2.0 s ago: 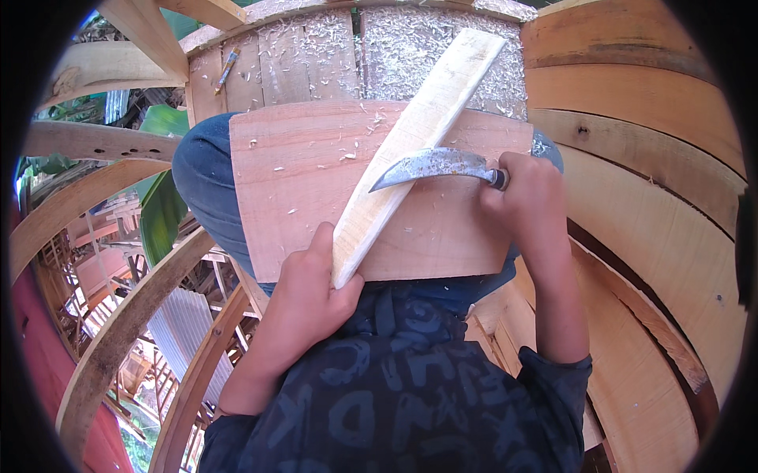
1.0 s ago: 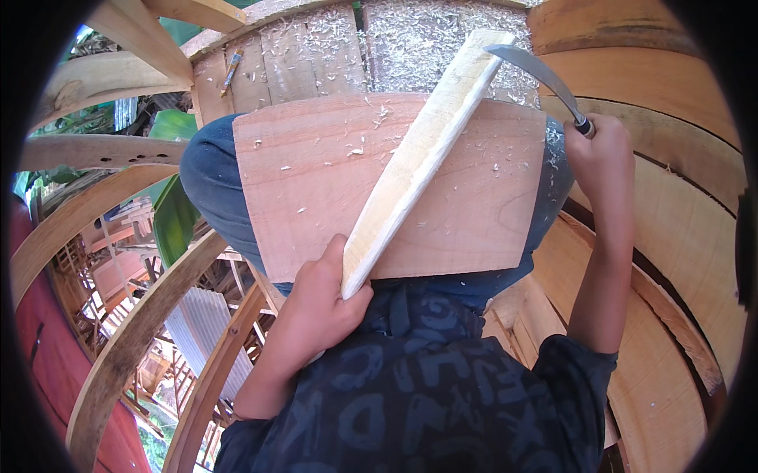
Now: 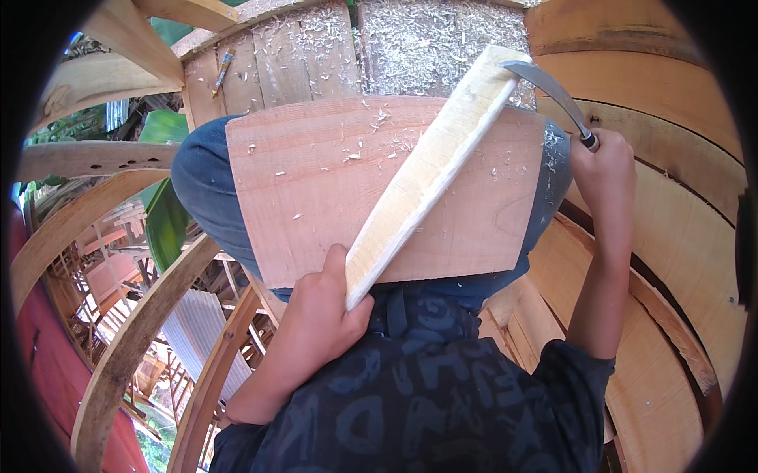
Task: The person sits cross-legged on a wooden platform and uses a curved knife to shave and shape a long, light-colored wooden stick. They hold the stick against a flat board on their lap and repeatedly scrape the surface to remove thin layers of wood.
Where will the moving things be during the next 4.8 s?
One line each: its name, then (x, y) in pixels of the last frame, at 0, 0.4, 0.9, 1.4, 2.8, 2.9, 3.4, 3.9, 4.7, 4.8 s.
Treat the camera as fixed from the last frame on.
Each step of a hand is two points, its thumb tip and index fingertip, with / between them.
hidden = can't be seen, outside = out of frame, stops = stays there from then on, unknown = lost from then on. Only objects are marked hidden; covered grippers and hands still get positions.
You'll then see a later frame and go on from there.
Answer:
long light-colored wooden stick: (432, 171) (436, 174) (435, 179) (441, 189) (466, 161) (461, 153) (466, 159) (504, 180) (485, 207) (484, 202)
curved knife: (559, 95) (499, 151) (467, 180) (575, 94) (559, 141) (512, 171) (494, 156) (596, 155) (579, 168) (577, 166)
left hand: (357, 290)/(345, 270) (368, 295)/(340, 268) (366, 298)/(338, 269) (365, 301)/(341, 272) (384, 270)/(362, 233) (383, 270)/(359, 233) (385, 275)/(361, 238) (402, 273)/(388, 244) (476, 77)/(506, 43) (466, 69)/(492, 38)
right hand: (569, 145)/(577, 160) (534, 177)/(545, 185) (524, 192)/(538, 201) (584, 143)/(589, 158) (548, 163)/(568, 198) (523, 188)/(552, 212) (529, 166)/(545, 197) (540, 163)/(528, 166) (524, 182)/(526, 182) (522, 181)/(525, 182)

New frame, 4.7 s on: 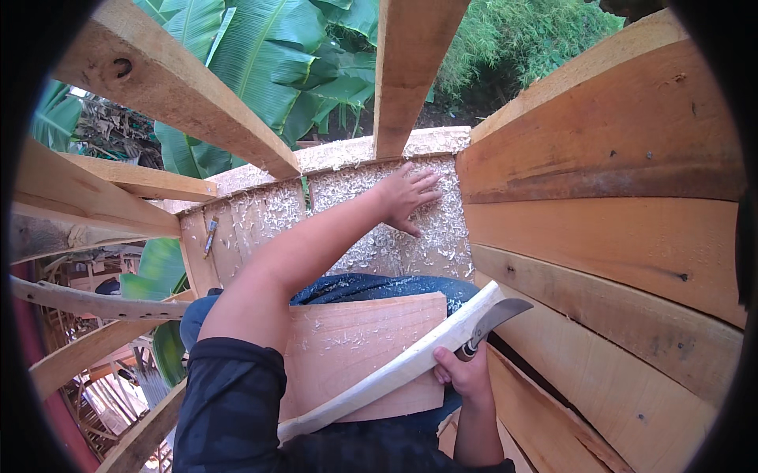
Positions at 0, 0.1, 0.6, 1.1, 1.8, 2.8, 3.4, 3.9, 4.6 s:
long light-colored wooden stick: (403, 369) (402, 365) (393, 372) (392, 372) (390, 370) (389, 377) (350, 373) stops
curved knife: (489, 320) (487, 320) (491, 315) (490, 315) (488, 309) (538, 308) (450, 306) (443, 311) (444, 297)
left hand: (415, 234)/(441, 191) (406, 226)/(429, 188) (362, 240)/(380, 187) (364, 230)/(380, 213) (358, 192)/(374, 183) (369, 395)/(375, 332) (358, 399)/(342, 365) (360, 399)/(343, 375) (361, 397)/(343, 375)
right hand: (435, 345)/(439, 343) (434, 345)/(439, 343) (436, 342)/(440, 340) (436, 343)/(444, 336) (437, 337)/(442, 339) (487, 321)/(474, 327) (447, 329)/(463, 334) (451, 322)/(472, 322) (450, 314)/(473, 320)

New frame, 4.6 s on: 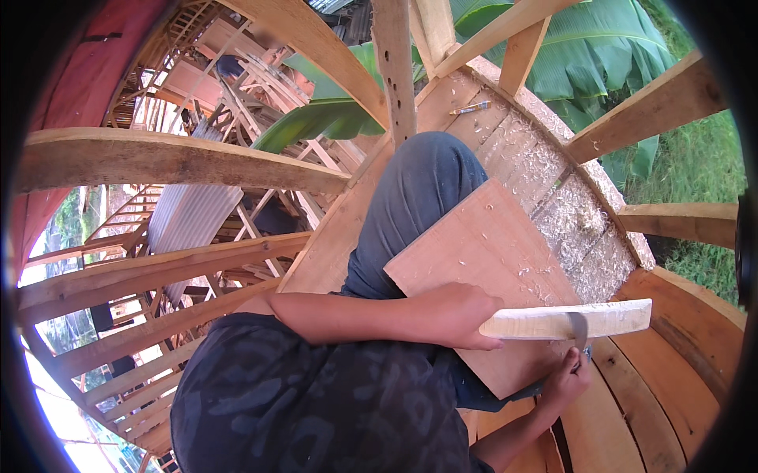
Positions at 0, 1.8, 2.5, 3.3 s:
long light-colored wooden stick: (503, 324) (489, 342) (551, 308) (555, 307)
curved knife: (580, 335) (598, 377) (563, 321) (560, 332)
left hand: (497, 344)/(488, 314) (588, 232)/(592, 231) (524, 340)/(534, 315) (517, 340)/(528, 318)
right hand: (581, 348)/(570, 366) (572, 358)/(566, 358) (563, 342)/(558, 360) (570, 349)/(574, 376)

